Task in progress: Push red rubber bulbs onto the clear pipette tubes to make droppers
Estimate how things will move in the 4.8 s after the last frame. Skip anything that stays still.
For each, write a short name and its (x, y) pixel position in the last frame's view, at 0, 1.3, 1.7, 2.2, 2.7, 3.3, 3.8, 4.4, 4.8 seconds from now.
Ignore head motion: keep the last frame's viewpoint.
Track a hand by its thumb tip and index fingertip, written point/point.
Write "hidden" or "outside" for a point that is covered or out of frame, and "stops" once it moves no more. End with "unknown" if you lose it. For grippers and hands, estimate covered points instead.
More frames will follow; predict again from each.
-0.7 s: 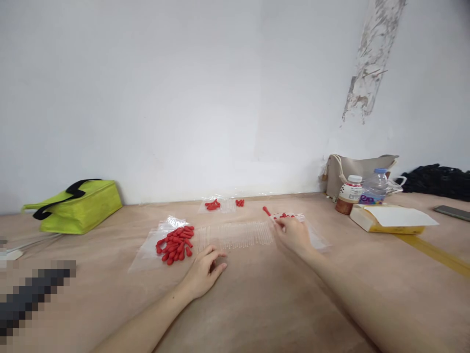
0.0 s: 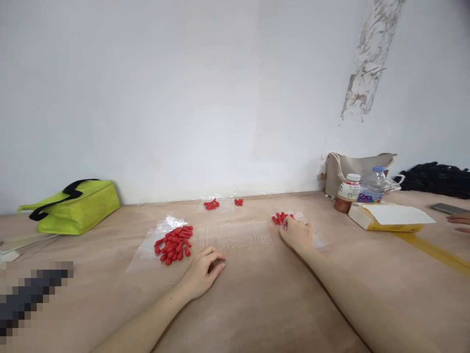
red rubber bulb: hidden hidden hidden (225, 254) (226, 256) (231, 265) (230, 266) (230, 269) (238, 245)
clear pipette tube: hidden (259, 233) (260, 240) (245, 249) (239, 257) (241, 263) (241, 264) (240, 266) (247, 251)
left hand: (224, 263)/(226, 263) (193, 249)/(187, 251) (187, 247)/(189, 245) (225, 254)/(230, 254) (229, 259)/(230, 259) (233, 265)/(237, 271) (233, 266)/(233, 273) (234, 269)/(235, 275) (223, 261)/(227, 245)
right hand: (283, 225)/(286, 227) (264, 235)/(268, 240) (263, 244)/(266, 248) (254, 254)/(248, 249) (249, 261)/(244, 260) (250, 260)/(244, 263) (249, 263)/(246, 267) (244, 264)/(248, 274) (254, 252)/(255, 257)

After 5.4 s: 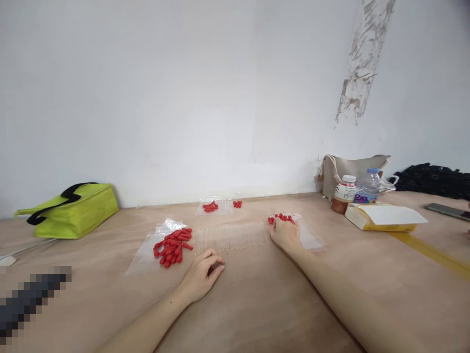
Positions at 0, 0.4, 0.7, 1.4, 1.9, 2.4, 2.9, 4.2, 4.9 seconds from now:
red rubber bulb: hidden hidden hidden hidden (213, 249) (226, 260) (226, 261) (230, 271) (228, 268)
clear pipette tube: hidden hidden hidden hidden (253, 243) (243, 256) (240, 260) (239, 270) (238, 268)
left hand: (224, 265)/(225, 268) (224, 265)/(225, 267) (223, 265)/(225, 268) (190, 247)/(193, 250) (214, 250)/(215, 253) (229, 263)/(232, 262) (230, 262)/(232, 265) (235, 273)/(234, 276) (229, 270)/(235, 264)
right hand: (273, 224)/(276, 227) (273, 225)/(275, 228) (268, 228)/(271, 232) (271, 225)/(273, 229) (261, 247)/(258, 248) (255, 258)/(248, 260) (252, 262)/(246, 263) (250, 268)/(248, 274) (247, 270)/(248, 272)

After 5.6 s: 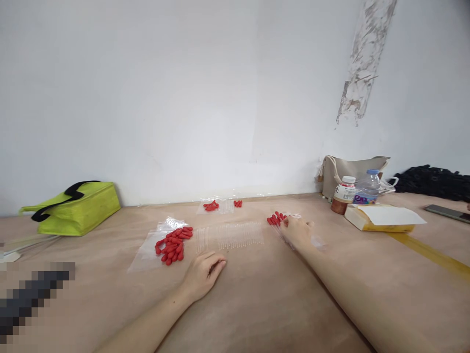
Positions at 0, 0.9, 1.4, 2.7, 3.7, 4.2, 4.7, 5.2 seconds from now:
red rubber bulb: hidden hidden hidden (228, 259) (231, 268) (229, 264) (269, 221) (265, 222)
clear pipette tube: hidden hidden hidden (241, 258) (240, 268) (238, 264) hidden hidden
left hand: (224, 262)/(227, 264) (215, 254)/(210, 259) (184, 243)/(178, 242) (232, 261)/(234, 262) (234, 270)/(234, 274) (232, 266)/(236, 268) (224, 265)/(229, 255) (224, 265)/(228, 264)
right hand: (284, 222)/(285, 226) (265, 228)/(268, 230) (268, 226)/(269, 230) (250, 260)/(244, 261) (247, 266)/(246, 272) (244, 267)/(241, 270) (275, 224)/(278, 231) unknown

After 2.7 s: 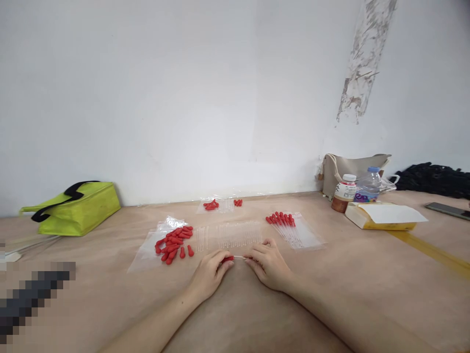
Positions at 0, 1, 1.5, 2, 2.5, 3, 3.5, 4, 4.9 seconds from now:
red rubber bulb: (228, 258) (231, 267) (229, 263) (269, 220) (265, 221) (265, 221) (268, 221) (269, 221) hidden
clear pipette tube: (241, 257) (241, 267) (238, 263) hidden hidden hidden hidden hidden hidden
left hand: (232, 260)/(235, 261) (235, 269)/(235, 273) (232, 265)/(236, 266) (225, 264)/(230, 254) (225, 264)/(228, 263) (225, 263)/(227, 264) (225, 263)/(227, 265) (225, 264)/(227, 265) (196, 245)/(187, 248)
right hand: (250, 259)/(245, 260) (247, 265)/(246, 270) (244, 266)/(242, 268) (275, 223)/(278, 230) unknown

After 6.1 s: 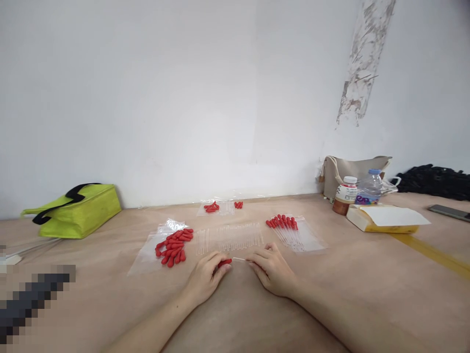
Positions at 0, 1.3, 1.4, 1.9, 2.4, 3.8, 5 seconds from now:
red rubber bulb: (225, 262) (229, 271) (228, 271) (228, 271) (227, 273) (280, 213) hidden
clear pipette tube: (241, 260) (240, 269) (239, 269) (239, 269) (238, 272) hidden hidden
left hand: (229, 263)/(231, 264) (230, 270)/(235, 276) (230, 270)/(235, 276) (231, 271)/(234, 277) (231, 275)/(234, 278) (226, 269)/(219, 273) (224, 266)/(219, 271)
right hand: (254, 263)/(245, 262) (253, 266)/(244, 268) (253, 267)/(245, 269) (250, 268)/(249, 275) (248, 270)/(249, 277) (285, 222)/(286, 221) (263, 228)/(265, 231)

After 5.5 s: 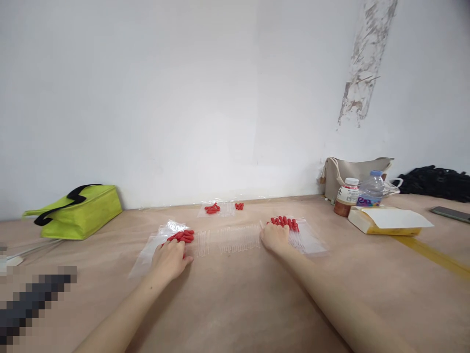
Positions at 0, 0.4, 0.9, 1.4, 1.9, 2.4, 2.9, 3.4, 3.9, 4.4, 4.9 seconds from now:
red rubber bulb: hidden hidden (224, 268) (227, 263) (230, 268) (231, 272) (230, 275) (251, 235) (267, 225) stops
clear pipette tube: hidden (264, 235) (250, 252) (242, 261) (240, 267) (241, 271) (241, 274) (259, 244) hidden hidden hidden
left hand: (189, 256)/(182, 258) (191, 253)/(189, 255) (227, 270)/(228, 266) (230, 267)/(231, 260) (234, 268)/(235, 275) (234, 273)/(235, 280) (236, 276)/(236, 281) (224, 270)/(227, 252) (225, 271)/(228, 263) (226, 270)/(228, 269) (227, 271)/(228, 270)
right hand: (266, 229)/(268, 233) (269, 239)/(266, 234) (258, 256)/(252, 257) (253, 265)/(243, 262) (252, 267)/(243, 267) (252, 270)/(245, 273) (245, 273)/(243, 279) (264, 245)/(263, 250) (271, 230)/(272, 231) (269, 230)/(272, 234) (262, 232)/(265, 236)

